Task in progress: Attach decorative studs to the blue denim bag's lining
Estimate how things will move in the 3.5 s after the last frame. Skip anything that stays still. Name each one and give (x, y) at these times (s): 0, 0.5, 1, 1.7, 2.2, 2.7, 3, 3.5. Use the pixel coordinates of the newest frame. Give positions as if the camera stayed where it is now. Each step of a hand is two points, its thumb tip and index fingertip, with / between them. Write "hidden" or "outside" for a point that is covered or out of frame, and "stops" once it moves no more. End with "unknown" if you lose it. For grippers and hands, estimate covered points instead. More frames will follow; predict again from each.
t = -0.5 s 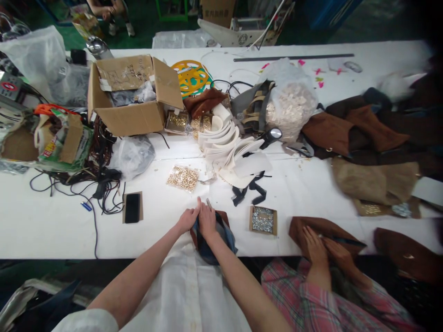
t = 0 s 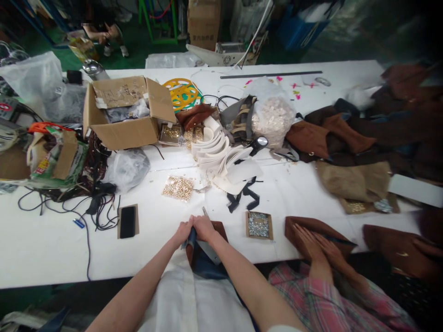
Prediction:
brown bag with blue denim lining: (206, 251) (210, 251) (207, 254) (221, 265) (201, 243) (207, 243) (210, 240) (211, 237)
left hand: (194, 217)/(195, 231) (200, 220)/(204, 218) (198, 222)/(205, 219) (210, 245)/(223, 230) (200, 227)/(203, 227) (194, 209)/(194, 211) (198, 181)/(197, 181) (202, 179)/(201, 178)
right hand: (195, 230)/(193, 224) (207, 219)/(205, 217) unknown

